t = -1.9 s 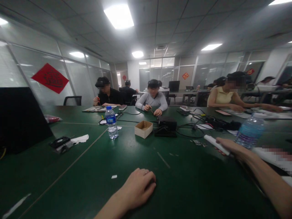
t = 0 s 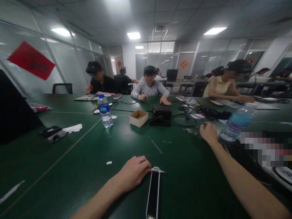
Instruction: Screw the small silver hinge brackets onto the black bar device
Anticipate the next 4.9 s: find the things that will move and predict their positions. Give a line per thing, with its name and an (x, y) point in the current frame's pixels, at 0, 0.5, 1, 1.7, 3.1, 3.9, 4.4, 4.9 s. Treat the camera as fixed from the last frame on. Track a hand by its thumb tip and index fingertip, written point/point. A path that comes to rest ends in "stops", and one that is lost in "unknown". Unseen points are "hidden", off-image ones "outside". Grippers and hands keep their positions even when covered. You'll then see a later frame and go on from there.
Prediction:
pile of small silver hinge brackets: (189, 131) (190, 131) (182, 133) (173, 158) (175, 156) stops
right hand: (203, 125)/(205, 124) (190, 128)/(194, 126) (178, 133)/(179, 128) (169, 161)/(169, 146) (186, 154)/(181, 149) (185, 155)/(182, 156) (184, 153)/(181, 154) (184, 153)/(181, 154)

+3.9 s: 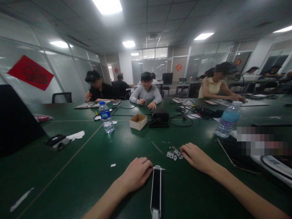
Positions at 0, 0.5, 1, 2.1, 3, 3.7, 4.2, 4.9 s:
right hand: (183, 152)/(181, 154) (182, 150)/(179, 152) (182, 151)/(180, 152) (182, 150)/(180, 152) (169, 161)/(169, 165) (164, 168)/(166, 172) (165, 171)/(167, 173) (166, 173)/(167, 174)

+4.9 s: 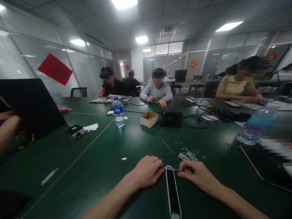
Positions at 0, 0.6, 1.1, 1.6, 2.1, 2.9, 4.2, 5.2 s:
black bar device with silver frame: (172, 192) (173, 192) (173, 192) (173, 193) (173, 193) (173, 192) (173, 191) (175, 197)
left hand: (163, 170)/(161, 171) (163, 170)/(161, 171) (163, 171)/(161, 171) (164, 170)/(161, 170) (163, 170)/(162, 171) (163, 169)/(162, 171) (163, 172)/(162, 171) (176, 182)/(172, 179)
right hand: (178, 174)/(179, 175) (178, 173)/(179, 174) (179, 173)/(178, 172) (179, 172)/(178, 174) (180, 168)/(178, 171) (180, 170)/(179, 172) (176, 172)/(173, 171) (173, 178)/(174, 182)

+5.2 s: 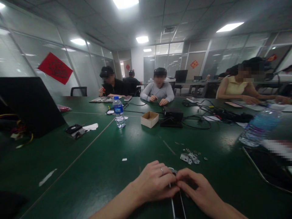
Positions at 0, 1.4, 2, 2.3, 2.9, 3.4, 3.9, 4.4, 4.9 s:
black bar device with silver frame: (177, 201) (176, 196) (176, 196) (176, 196) (178, 195) stops
left hand: (179, 185)/(174, 182) (163, 173)/(164, 172) (160, 171)/(162, 171) (160, 172)/(163, 171) (160, 169)/(162, 169) (161, 171)/(163, 170) (165, 172)/(166, 170) stops
right hand: (175, 181)/(176, 185) (179, 172)/(176, 173) (179, 171)/(176, 174) (180, 171)/(176, 175) (180, 170)/(176, 174) (180, 171)/(177, 173) (179, 171)/(176, 173) (199, 154)/(194, 152) (197, 152)/(193, 153)

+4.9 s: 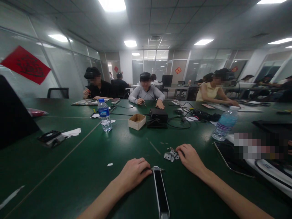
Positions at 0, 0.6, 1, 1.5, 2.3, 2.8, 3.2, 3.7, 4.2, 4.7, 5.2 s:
right hand: (178, 150)/(176, 151) (166, 168)/(161, 169) (166, 169)/(161, 169) (167, 171)/(161, 170) (162, 170)/(160, 172) (175, 153)/(173, 155) (180, 148)/(179, 149) (179, 150)/(177, 150) (180, 151)/(180, 152) (166, 168)/(165, 171) (167, 171)/(166, 173)

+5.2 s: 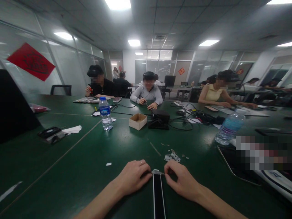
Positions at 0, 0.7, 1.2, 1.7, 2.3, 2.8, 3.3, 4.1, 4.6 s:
right hand: (167, 174)/(166, 176) (168, 176)/(166, 177) (166, 175)/(165, 174) (162, 176)/(162, 174) (164, 174)/(163, 173) (164, 174)/(162, 173) (165, 175)/(163, 174) (167, 169)/(163, 166) (180, 155)/(172, 150)

